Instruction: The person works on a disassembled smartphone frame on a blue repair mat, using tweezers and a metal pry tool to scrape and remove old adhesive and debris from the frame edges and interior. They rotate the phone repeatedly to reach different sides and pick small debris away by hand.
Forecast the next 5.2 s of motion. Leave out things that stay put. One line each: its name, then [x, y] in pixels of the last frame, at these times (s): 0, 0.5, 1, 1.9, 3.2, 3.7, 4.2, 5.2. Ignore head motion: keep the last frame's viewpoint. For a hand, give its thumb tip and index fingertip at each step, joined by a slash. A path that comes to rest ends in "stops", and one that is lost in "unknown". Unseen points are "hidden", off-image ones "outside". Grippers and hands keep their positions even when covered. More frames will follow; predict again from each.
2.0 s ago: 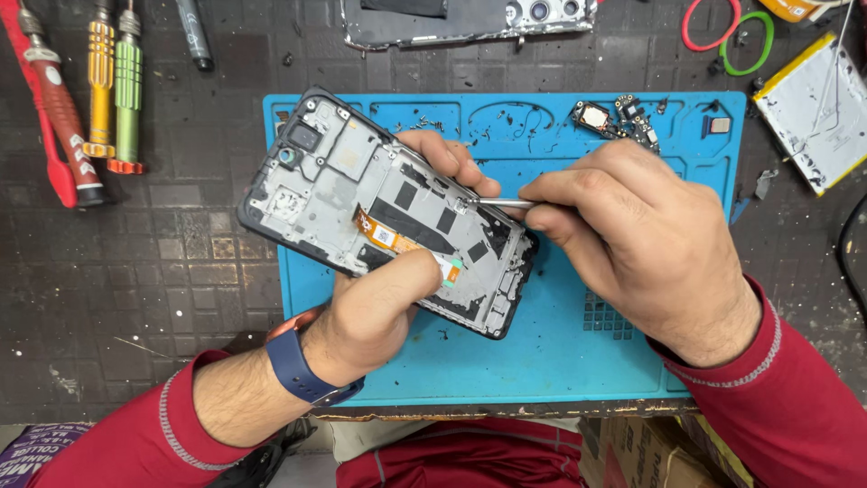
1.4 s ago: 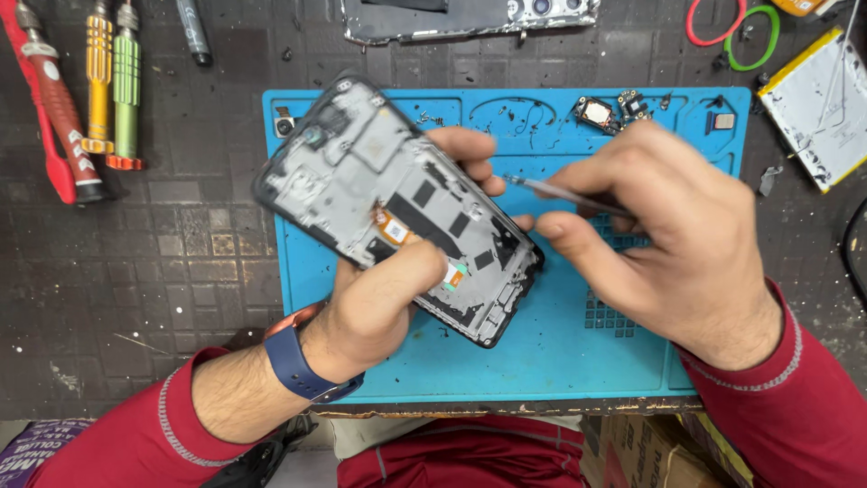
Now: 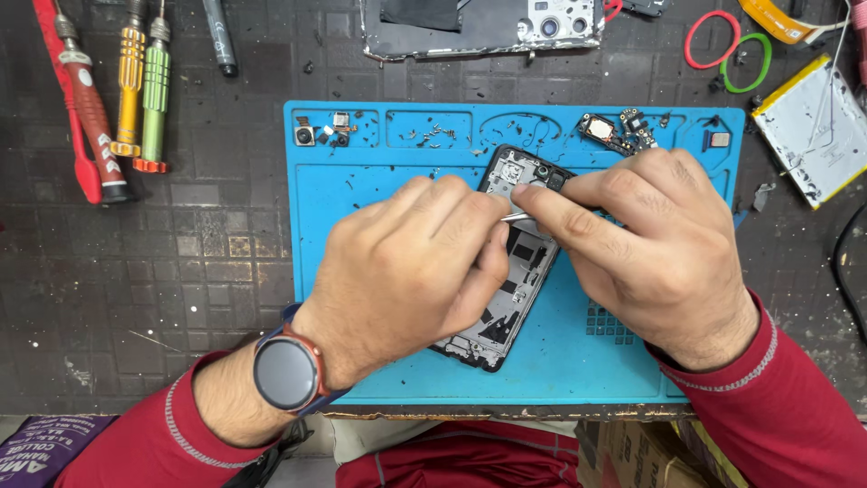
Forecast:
metal tweezers: [526, 217] [530, 222] [623, 161] [571, 191] [571, 189] [609, 148] [586, 167] [570, 197]
left hand: [497, 231]/[489, 212] [500, 249]/[484, 235] [424, 196]/[392, 207] [441, 178]/[413, 190] [433, 153]/[423, 131] [473, 214]/[453, 217] [489, 241]/[475, 220] [495, 258]/[490, 241]
right hand: [568, 210]/[521, 186] [567, 207]/[542, 198] [636, 154]/[602, 156] [591, 175]/[578, 165] [570, 188]/[575, 165] [599, 156]/[609, 146] [576, 177]/[581, 157] [553, 207]/[568, 192]

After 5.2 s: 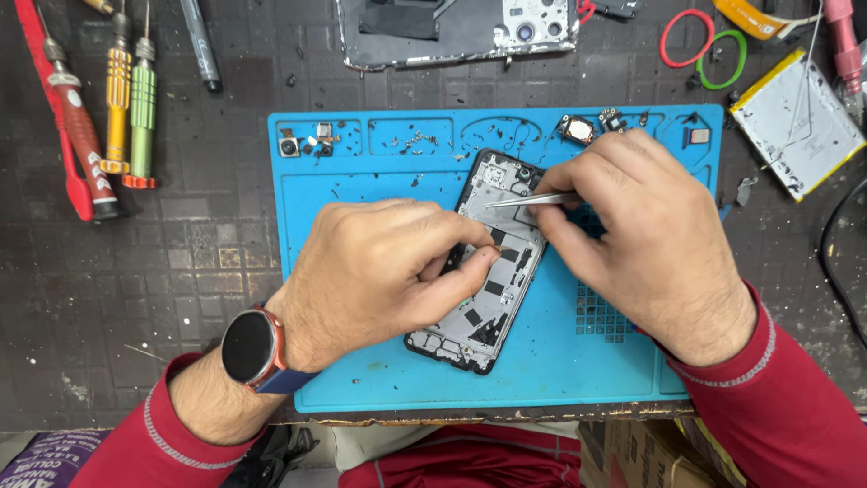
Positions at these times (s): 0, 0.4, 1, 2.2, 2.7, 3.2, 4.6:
smartphone frame with orange flex cable: [481, 262] [480, 262] [501, 237] [516, 260] [509, 254] [494, 280] [499, 271]
metal tweezers: [558, 198] [547, 197] [602, 147] [571, 162] [569, 171] [553, 188] [587, 176]
left hand: [485, 261]/[479, 244] [485, 260]/[479, 248] [486, 272]/[480, 263] [483, 321]/[480, 311] [481, 302]/[479, 291] [488, 324]/[492, 312] [478, 314]/[483, 289]
right hand: [542, 209]/[556, 193] [537, 208]/[555, 192] [594, 161]/[607, 148] [602, 162]/[582, 148] [601, 163]/[582, 150] [581, 186]/[562, 176] [577, 217]/[559, 197]

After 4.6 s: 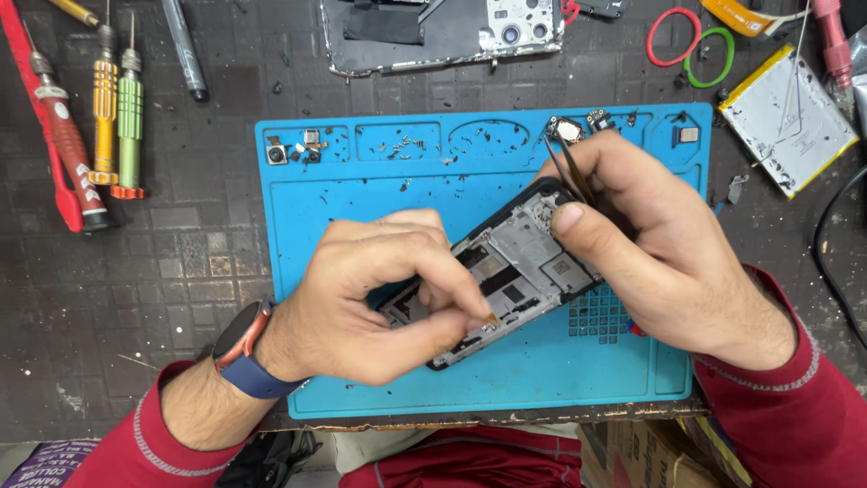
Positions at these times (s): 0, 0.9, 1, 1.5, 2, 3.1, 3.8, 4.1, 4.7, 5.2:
smartphone frame with orange flex cable: [490, 274] [498, 233] [444, 248] [457, 270] [458, 276] [455, 297] [467, 308] [465, 308] [463, 312] [460, 315]
metal tweezers: [578, 176] [771, 106] [754, 135] [730, 102] [647, 119] [635, 165] [614, 144] [610, 143] [589, 137] [576, 137]
left hand: [471, 317]/[475, 293] [426, 224]/[414, 183] [421, 223]/[415, 188] [466, 219]/[460, 184] [471, 239]/[447, 184] [452, 250]/[448, 218] [468, 260]/[487, 189] [466, 264]/[485, 190] [464, 264]/[489, 197] [456, 271]/[487, 202]
right hand: [569, 218]/[551, 198] [726, 138]/[692, 133] [729, 132]/[698, 132] [733, 114]/[730, 134] [636, 150]/[667, 125] [545, 218]/[583, 168] [550, 181]/[560, 169] [544, 183]/[551, 176] [536, 184]/[539, 183] [523, 189]/[526, 192]

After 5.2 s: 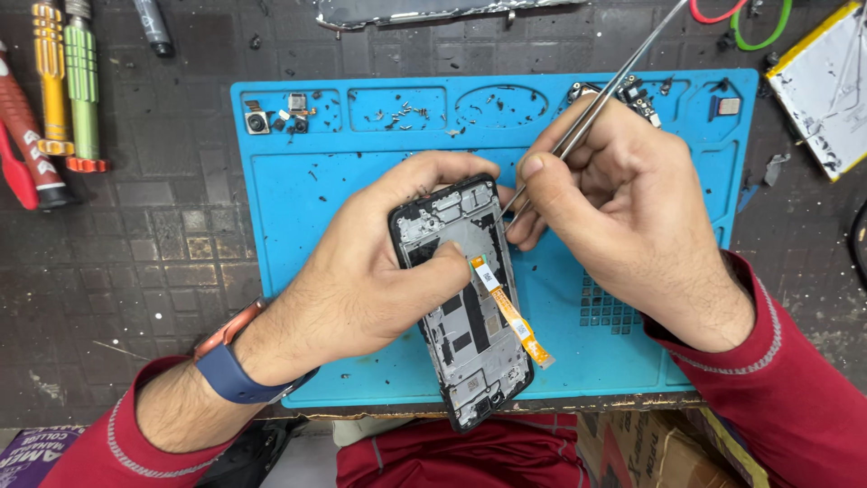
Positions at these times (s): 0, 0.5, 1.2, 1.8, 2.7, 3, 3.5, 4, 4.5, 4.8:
smartphone frame with orange flex cable: [462, 301] [461, 304] [462, 300] [450, 275] [446, 286] [445, 287] [445, 290] [450, 269] stops
metal tweezers: [596, 108] [570, 119] [568, 152] [605, 140] [556, 148] [545, 148] [545, 147] [569, 136] [559, 139] [554, 152]
left hand: [458, 255]/[493, 179] [456, 258]/[493, 183] [461, 256]/[495, 178] [480, 248]/[492, 152] [475, 259]/[482, 165] [475, 258]/[480, 166] [480, 253]/[483, 165] [480, 237]/[471, 150] [482, 231]/[465, 154] [478, 235]/[465, 157]
right hand: [533, 165]/[536, 169] [525, 174]/[526, 177] [526, 206]/[527, 207] [533, 201]/[536, 194] [503, 218]/[511, 219] [494, 223]/[503, 223] [501, 227]/[503, 217] [534, 174]/[523, 182] [518, 195]/[514, 206] [518, 207]/[514, 214]

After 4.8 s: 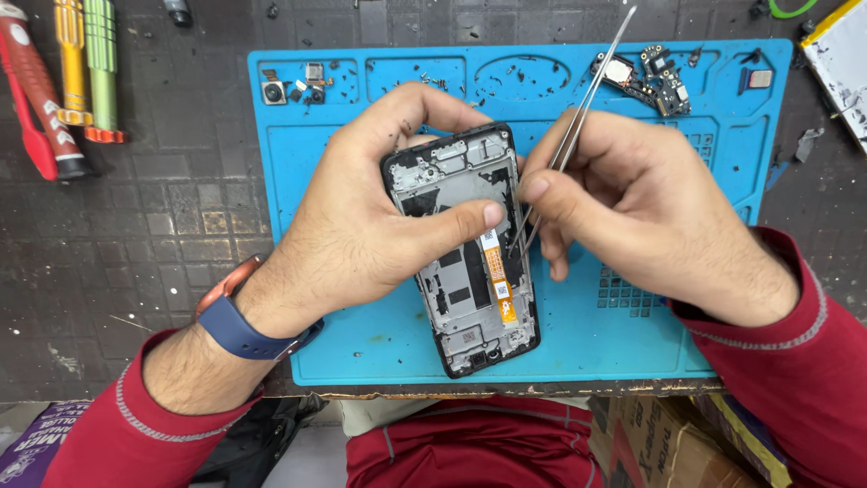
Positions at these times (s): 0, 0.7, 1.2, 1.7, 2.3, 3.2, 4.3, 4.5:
smartphone frame with orange flex cable: [463, 249] [462, 243] [459, 244] [450, 195] [437, 166] [439, 163] [485, 260] [486, 262]
metal tweezers: [573, 131] [623, 116] [642, 136] [669, 148] [629, 158] [678, 68] [595, 145] [599, 157]
left hand: [494, 216]/[481, 136] [496, 211]/[483, 124] [491, 211]/[476, 126] [468, 152]/[428, 82] [451, 123]/[405, 73] [450, 135]/[408, 77] [463, 168]/[463, 171] [456, 179]/[458, 173]
right hand: [535, 188]/[530, 196] [576, 185]/[572, 141] [584, 200]/[649, 187] [708, 83]/[646, 184] [659, 172]/[616, 174] [648, 104]/[657, 82] [602, 152]/[595, 119] [590, 154]/[629, 138]

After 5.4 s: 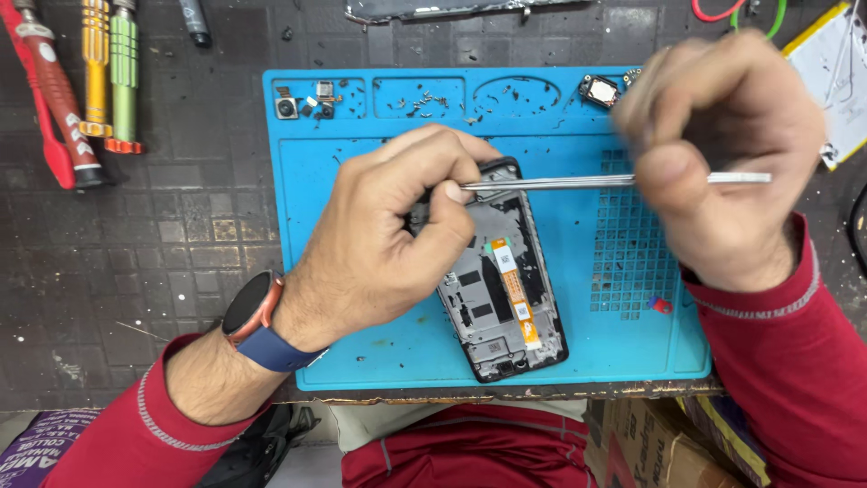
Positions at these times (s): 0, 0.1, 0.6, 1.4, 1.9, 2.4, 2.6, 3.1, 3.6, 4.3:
smartphone frame with orange flex cable: [488, 270] [488, 271] [492, 271] [460, 273] [460, 273] [460, 273] [460, 273] [487, 274] stops
metal tweezers: [616, 182] [632, 190] [658, 186] [707, 152] [688, 145] [682, 149] [682, 147] [668, 129] [652, 106] [628, 161]
left hand: [455, 194]/[457, 194] [466, 195]/[466, 195] [472, 202]/[474, 198] [447, 173]/[436, 172] [444, 164]/[424, 156] [448, 174]/[409, 31] [432, 181]/[415, 73] [438, 203]/[445, 109] [433, 218]/[480, 139] [454, 207]/[480, 142]
right hand: [637, 157]/[644, 156] [604, 204]/[597, 162] [615, 199]/[584, 196] [624, 162]/[623, 150] [615, 156]/[611, 161] [605, 163]/[604, 167] [599, 167]/[603, 160] [587, 157]/[580, 132] [561, 177]/[563, 148] [529, 213]/[551, 179]

